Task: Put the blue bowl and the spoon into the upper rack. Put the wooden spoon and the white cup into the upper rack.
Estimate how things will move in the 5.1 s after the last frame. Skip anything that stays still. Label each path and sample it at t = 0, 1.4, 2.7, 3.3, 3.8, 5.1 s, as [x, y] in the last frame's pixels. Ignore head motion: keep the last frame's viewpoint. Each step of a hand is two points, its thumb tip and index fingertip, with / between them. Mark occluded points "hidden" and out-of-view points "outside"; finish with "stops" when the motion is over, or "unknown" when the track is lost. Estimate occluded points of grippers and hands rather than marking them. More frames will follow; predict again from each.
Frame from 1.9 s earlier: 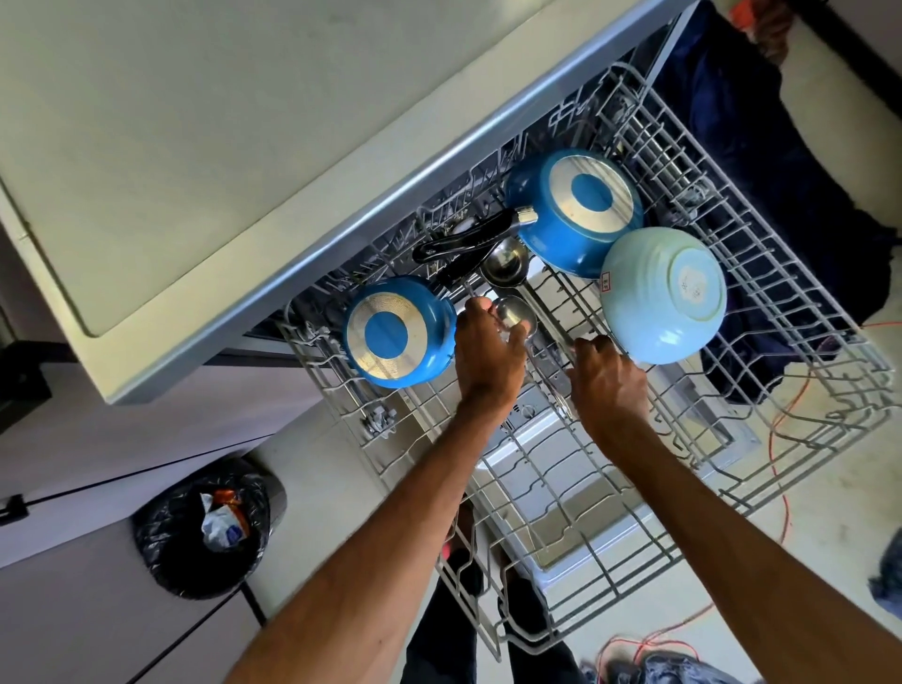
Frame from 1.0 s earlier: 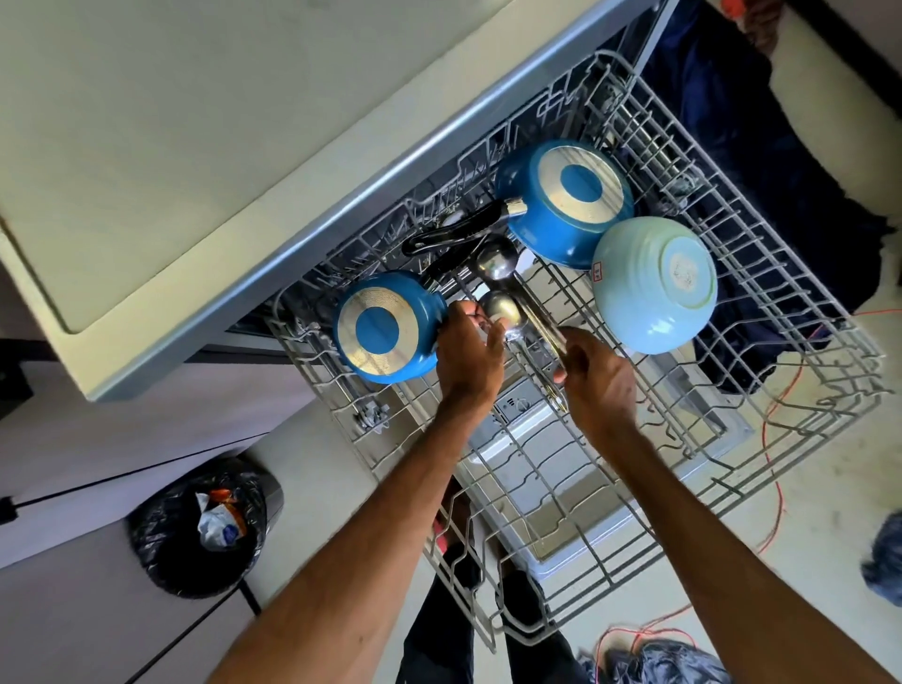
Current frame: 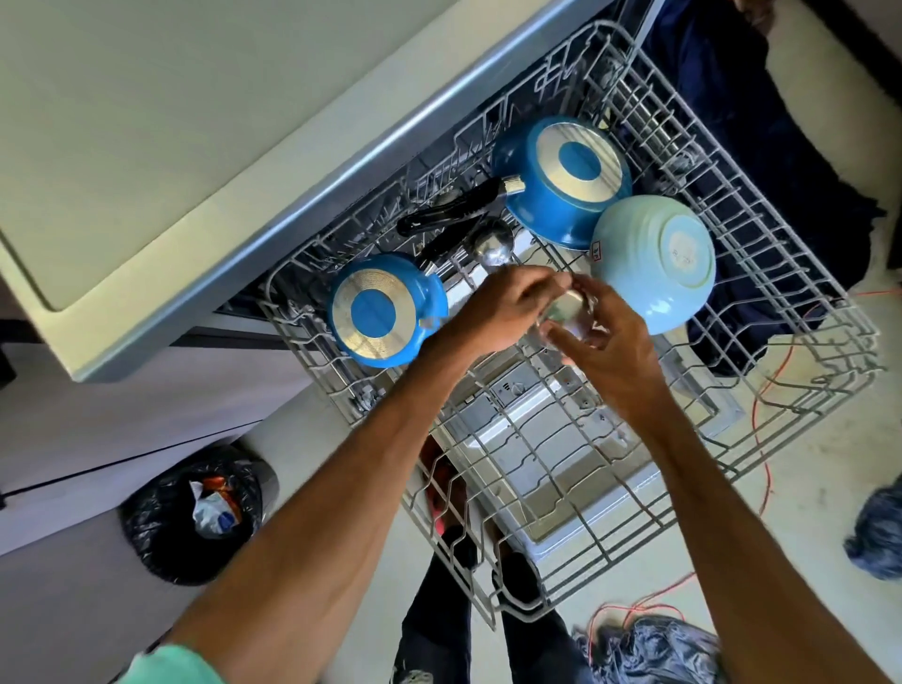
steel ladle: [561, 305] [556, 333] stops
left hand: [562, 279]/[556, 308] [484, 415]/[496, 393] unknown
right hand: [547, 324]/[571, 272] [593, 438]/[582, 425] unknown

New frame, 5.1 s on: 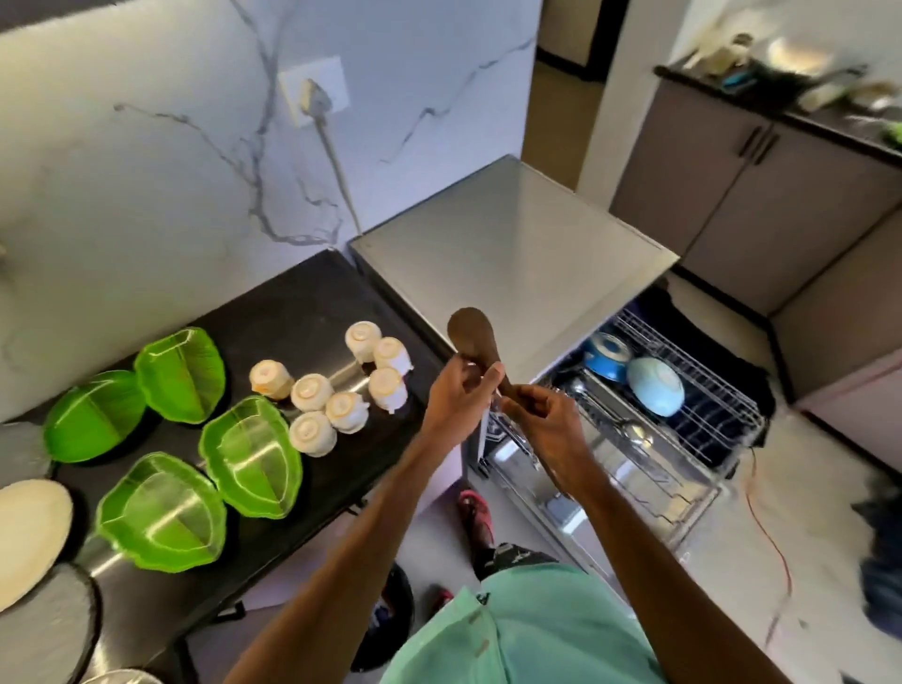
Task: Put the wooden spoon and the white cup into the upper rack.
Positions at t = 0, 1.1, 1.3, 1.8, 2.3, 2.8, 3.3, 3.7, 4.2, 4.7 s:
wooden spoon: [500, 381] [657, 423] [655, 425] [628, 439] stops
left hand: [503, 366]/[488, 370] [617, 403]/[618, 395] [592, 399]/[594, 371] [597, 435]/[598, 424] [596, 434]/[595, 429] [572, 437]/[578, 438] [452, 445]/[461, 440] [369, 445]/[367, 433] [400, 381]/[382, 371] [404, 385]/[380, 373]
right hand: [500, 404]/[502, 394] [711, 446]/[700, 450] [703, 454]/[693, 455] [664, 470]/[671, 459] [664, 457]/[670, 454] [645, 457]/[634, 437] [515, 417]/[503, 416] [439, 412]/[432, 401] [382, 360]/[387, 342] [389, 368]/[388, 338]

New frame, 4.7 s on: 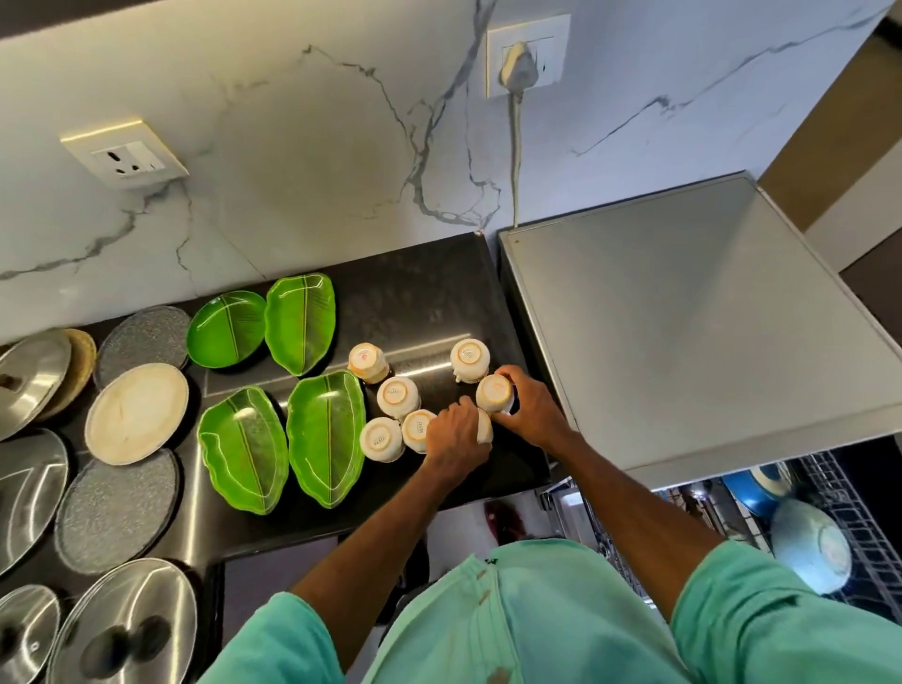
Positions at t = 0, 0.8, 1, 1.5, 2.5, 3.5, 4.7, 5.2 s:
white cup: [481, 427] [569, 574] [612, 606] [676, 570] [669, 553] stops
white cup: [495, 394] [638, 581] [696, 649] [718, 606] [691, 595] [686, 593] hidden hidden
white cup: [469, 360] [469, 360] [469, 360] [469, 360] [469, 360] [469, 360] [469, 360] [507, 386]
left hand: [490, 439]/[470, 413] [588, 621]/[571, 558] [634, 655]/[615, 579] [693, 595]/[680, 544] [655, 569]/[671, 535] [644, 581]/[656, 547] [389, 453]/[376, 423] [420, 398]/[387, 373]
right hand: [481, 415]/[495, 378] [610, 609]/[668, 596] [675, 674]/[727, 666] [708, 614]/[753, 611] [680, 602]/[711, 590] [662, 596]/[705, 575] [444, 397]/[469, 332] [483, 404]/[497, 367]

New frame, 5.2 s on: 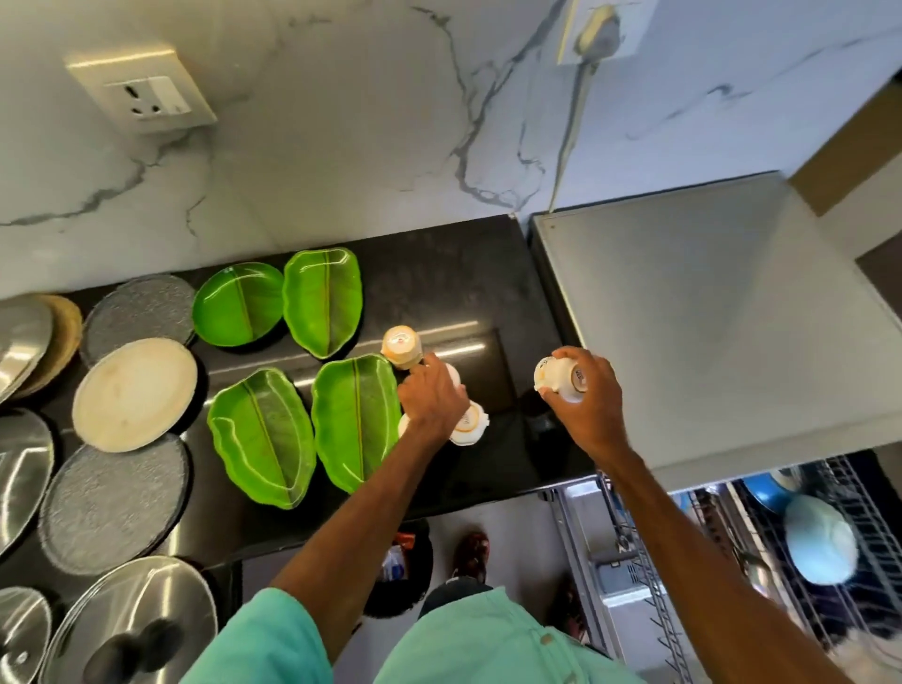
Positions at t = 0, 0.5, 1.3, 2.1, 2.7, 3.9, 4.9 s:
white cup: [560, 377] [715, 512] [791, 671] [732, 630] [718, 631] [769, 639] [738, 650]
white cup: [445, 378] [554, 403] [746, 616] [709, 605] [711, 612] outside outside
left hand: [463, 386]/[425, 358] [568, 391]/[544, 384] [787, 627]/[747, 597] [743, 619]/[716, 584] [744, 629]/[717, 589] [769, 654]/[759, 633] [739, 675]/[736, 616]
right hand: [539, 395]/[557, 356] [693, 518]/[743, 498] outside/[806, 660] [716, 645]/[736, 614] [704, 647]/[732, 606] [806, 683]/[814, 679] outside/[819, 680]

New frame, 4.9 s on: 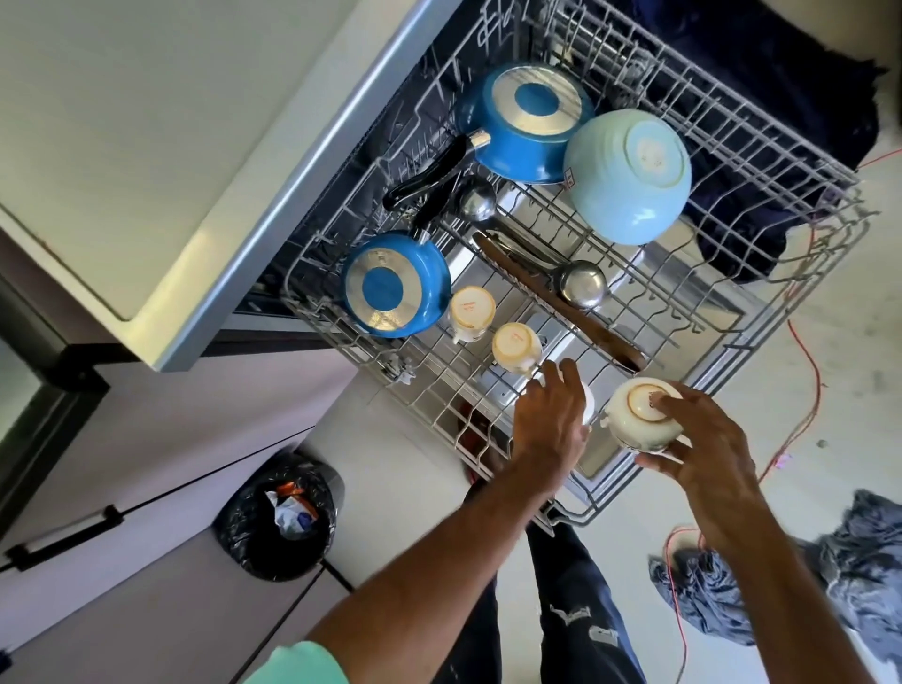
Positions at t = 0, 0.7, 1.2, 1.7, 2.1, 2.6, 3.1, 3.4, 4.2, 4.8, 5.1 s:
wooden spoon: [561, 305] [567, 308] [599, 294] [612, 278] [593, 271] stops
white cup: [643, 415] [619, 397] [612, 406] [601, 387] [573, 306] [511, 257] [469, 231] [470, 243] stops
left hand: [591, 430]/[559, 364] [525, 283]/[532, 276] [555, 268]/[561, 270] [574, 245]/[590, 230] [541, 303]/[556, 261] [462, 293]/[468, 262] [446, 304]/[434, 271] [441, 304]/[431, 274] [92, 586]/[131, 547] outside outside
right hand: [658, 401]/[659, 388] [632, 394]/[631, 380] [618, 401]/[618, 389] [612, 374]/[609, 363] [585, 296]/[588, 290] [476, 275]/[520, 194] [453, 258]/[470, 199] [454, 273]/[465, 199] [183, 446]/[231, 393] outside outside

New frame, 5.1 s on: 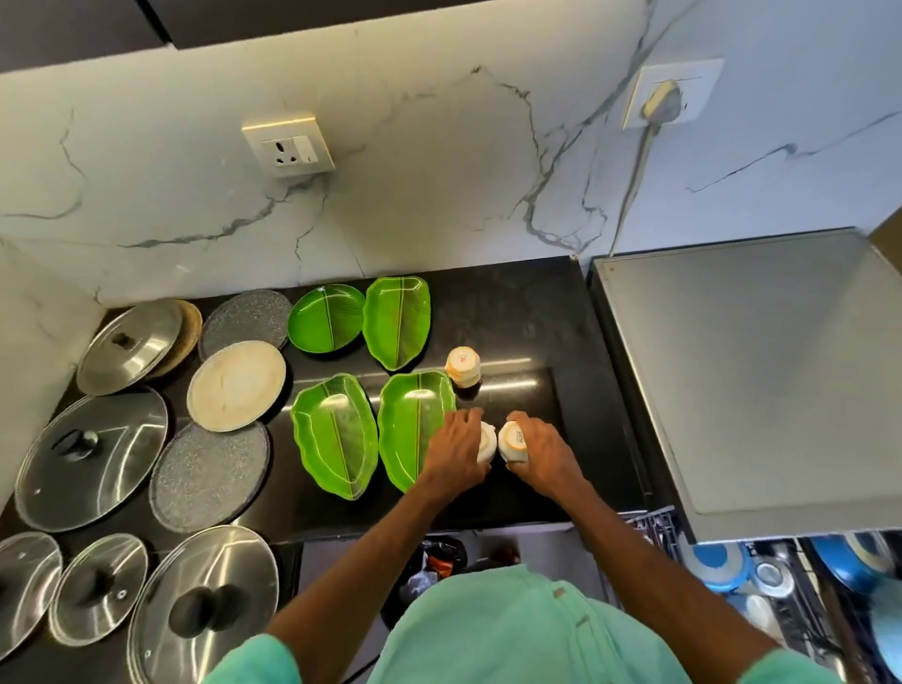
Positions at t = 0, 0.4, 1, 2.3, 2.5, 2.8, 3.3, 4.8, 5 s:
white cup: [513, 441] [586, 443] [858, 633] [798, 618] stops
white cup: [483, 443] [537, 450] [793, 569] [828, 650] outside outside [816, 674] [810, 634] [810, 634]
left hand: [488, 468]/[479, 419] [542, 474]/[540, 432] [795, 608]/[817, 546] [844, 676]/[851, 620] outside/[871, 651] outside/[876, 667] [795, 671]/[811, 640] [582, 426]/[595, 415] [476, 381]/[480, 359]
right hand: [506, 467]/[510, 419] [561, 458]/[596, 418] [824, 614]/[888, 623] [857, 676]/[865, 655] outside outside [796, 658]/[838, 666] [619, 431]/[626, 414] [506, 393]/[526, 358]

